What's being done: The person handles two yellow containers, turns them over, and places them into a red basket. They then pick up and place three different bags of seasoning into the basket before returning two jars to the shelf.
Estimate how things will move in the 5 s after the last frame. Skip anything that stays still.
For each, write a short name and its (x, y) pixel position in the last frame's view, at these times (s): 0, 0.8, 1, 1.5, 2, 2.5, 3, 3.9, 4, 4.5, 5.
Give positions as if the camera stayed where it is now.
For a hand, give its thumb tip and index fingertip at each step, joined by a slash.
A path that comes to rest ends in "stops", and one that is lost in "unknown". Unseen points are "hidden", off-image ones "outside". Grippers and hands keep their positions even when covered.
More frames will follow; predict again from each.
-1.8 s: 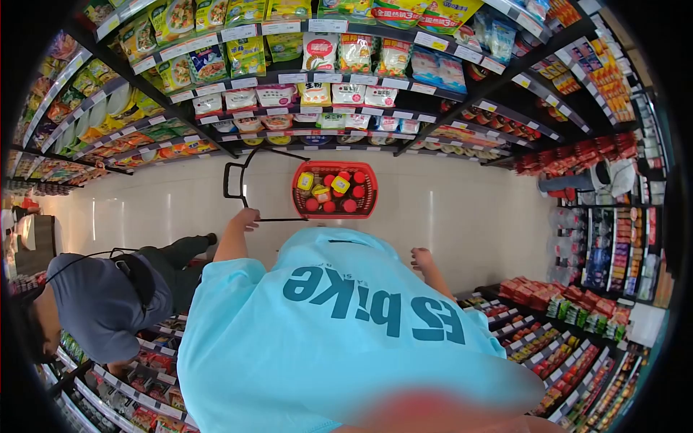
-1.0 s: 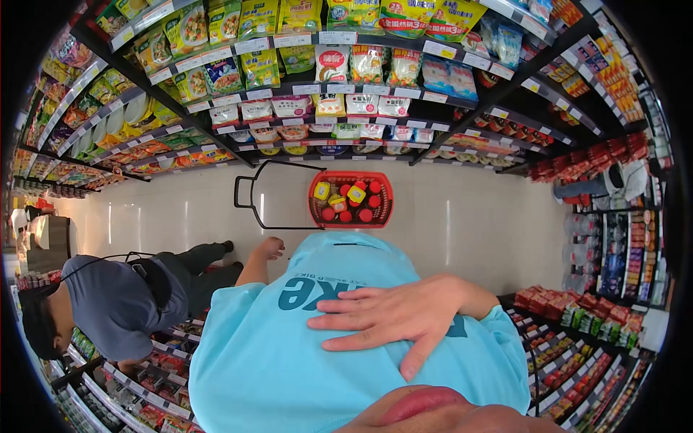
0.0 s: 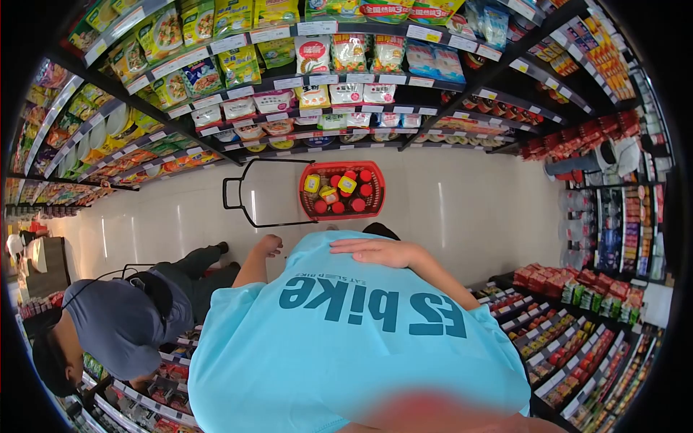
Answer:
green checkered seasoning bag: (350, 53) (350, 53) (350, 53) (350, 53) (350, 53) (348, 56) (340, 79) (312, 114) (310, 116) (302, 128) (290, 125)
left hand: (280, 241)/(281, 242) (310, 232)/(310, 233) (323, 223)/(321, 222) (323, 226)/(320, 224) (282, 220)/(283, 221) (259, 234)/(261, 236) (272, 172)/(275, 167) (304, 130)/(305, 120) (303, 133)/(302, 121) (293, 119)/(302, 119) (280, 111)/(284, 110)
right hand: (354, 259)/(335, 254) (431, 212)/(416, 212) (441, 200)/(427, 203) (434, 157)/(427, 157) (363, 69)/(370, 67) (354, 54)/(360, 54) (349, 87)/(351, 88) (324, 114)/(319, 118) (323, 114)/(316, 118) (324, 110)/(310, 125) (306, 148)/(306, 145)

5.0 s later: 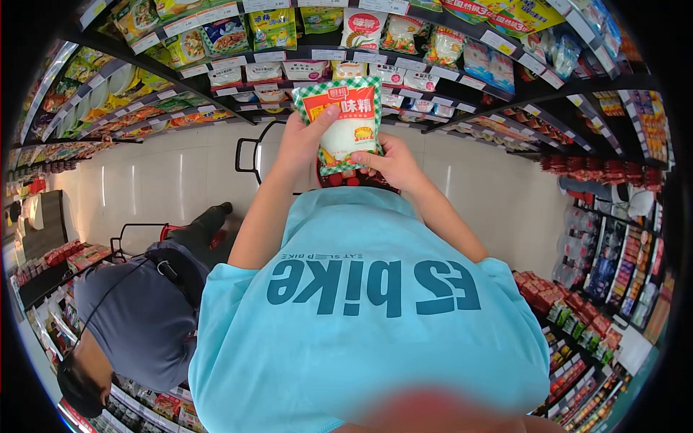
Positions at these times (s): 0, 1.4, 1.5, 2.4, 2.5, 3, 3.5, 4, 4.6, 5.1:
green checkered seasoning bag: (342, 126) (368, 124) (367, 124) (371, 146) (370, 150) (377, 126) (380, 132) (372, 153) (357, 190) (351, 188)
left hand: (332, 108)/(335, 103) (365, 157)/(363, 140) (364, 155)/(362, 140) (370, 159)/(370, 157) (369, 160)/(370, 157) (370, 155)/(368, 142) (373, 153)/(370, 140) (370, 161)/(365, 153) (352, 186)/(354, 183) (338, 186)/(339, 182)
right hand: (356, 155)/(354, 148) (369, 138)/(367, 127) (369, 139)/(365, 127) (376, 144)/(371, 143) (376, 146)/(371, 146) (383, 141)/(380, 132) (391, 139)/(387, 128) (386, 153)/(384, 147) (371, 186)/(365, 182) (370, 185)/(365, 181)

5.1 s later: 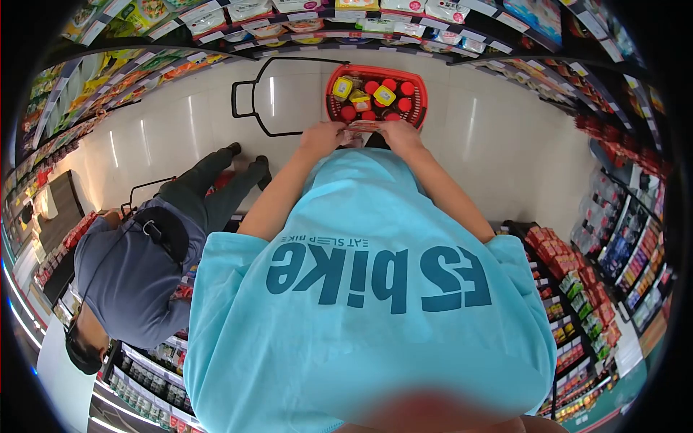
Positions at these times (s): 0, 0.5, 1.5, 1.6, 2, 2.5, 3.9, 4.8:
green checkered seasoning bag: (365, 127) (376, 99) (363, 102) (363, 102) (363, 102) (363, 102) hidden hidden
green checkered seasoning bag: outside outside outside outside outside outside (442, 73) (441, 75)
left hand: (344, 133)/(346, 127) (294, 157)/(292, 156) (301, 149)/(301, 148) (309, 139)/(309, 138) (405, 69)/(405, 65) outside (432, 87)/(413, 74) (422, 81)/(415, 72)
right hand: (383, 131)/(377, 126) (393, 106)/(392, 105) (409, 110)/(418, 109) (415, 105)/(423, 104) (465, 58)/(466, 57) outside (449, 90)/(442, 86) (443, 85)/(439, 79)

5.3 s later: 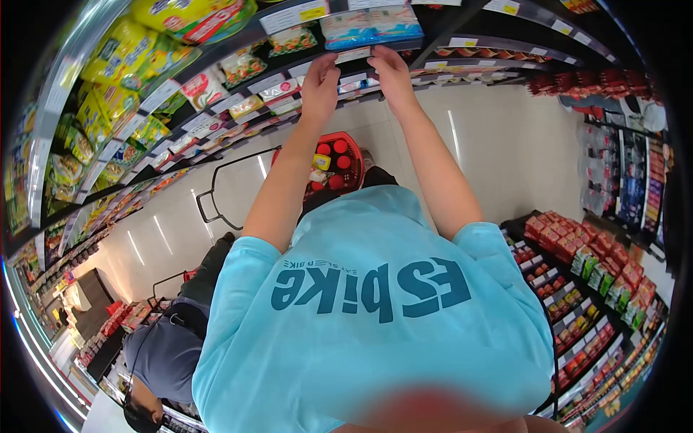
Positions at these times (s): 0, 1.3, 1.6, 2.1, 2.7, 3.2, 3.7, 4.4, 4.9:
blue and white seasoning bag: (349, 30) (355, 34) (351, 43) (336, 100) (299, 146) (315, 177) stops
blue and white seasoning bag: (395, 25) (395, 25) (395, 25) (395, 25) (395, 25) (395, 25) (395, 25) (384, 33) (361, 81)
left hand: (335, 70)/(334, 58) (336, 27)/(336, 25) (338, 41)/(338, 36) (318, 116)/(319, 112) (266, 155)/(272, 150) (287, 189)/(281, 185) (315, 130)/(315, 123) (384, 21)/(381, 16) (359, 71)/(354, 67)
right hand: (371, 59)/(374, 47) (372, 23)/(369, 22) (383, 40)/(386, 40) (342, 94)/(337, 92) (281, 156)/(280, 150) (305, 186)/(317, 182) (348, 98)/(361, 91) (388, 16)/(389, 6) (361, 64)/(360, 65)

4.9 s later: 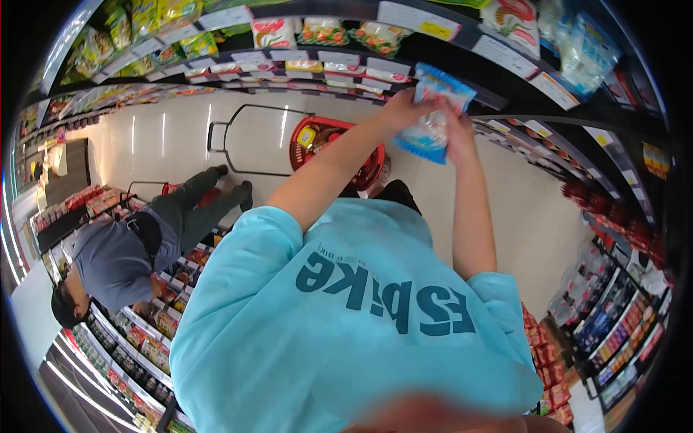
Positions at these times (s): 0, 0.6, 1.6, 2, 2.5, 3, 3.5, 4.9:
blue and white seasoning bag: (328, 163) (328, 163) (327, 162) (327, 171) (328, 178) (370, 195) (390, 172) (404, 187)
blue and white seasoning bag: (433, 114) (341, 175) (330, 161) (330, 170) (332, 185) (399, 195) (469, 180) (427, 193)
left hand: (438, 106)/(435, 97) (334, 169)/(333, 168) (317, 158)/(315, 140) (315, 163)/(318, 161) (305, 196)/(311, 185) (338, 209)/(361, 192) (400, 194)/(413, 168) (407, 193)/(416, 187)
right hand: (443, 100)/(440, 96) (335, 162)/(339, 162) (325, 165)/(336, 152) (333, 165)/(334, 160) (341, 191)/(340, 183) (417, 198)/(413, 181) (492, 202)/(491, 180) (443, 200)/(437, 186)

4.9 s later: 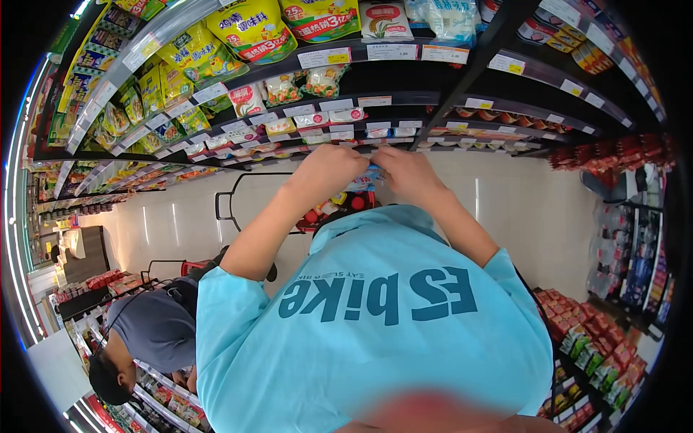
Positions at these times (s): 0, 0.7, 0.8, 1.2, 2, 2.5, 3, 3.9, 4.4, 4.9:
blue and white seasoning bag: (363, 182) (396, 178) hidden hidden hidden hidden hidden hidden (409, 107) (419, 87)
blue and white seasoning bag: (375, 173) (353, 166) (356, 155) (362, 147) (331, 158) (329, 159) (334, 163) (340, 162) (362, 118) (376, 83)
left hand: (352, 172)/(358, 166) (353, 125)/(374, 130) unknown
right hand: (386, 172)/(377, 162) (387, 133)/(381, 128) (376, 108)/(377, 105) (373, 97)/(376, 89) (317, 178)/(332, 135) (321, 173)/(330, 133) (331, 173)/(335, 133) (337, 182)/(348, 133) (356, 127)/(368, 92) (384, 84)/(394, 64)

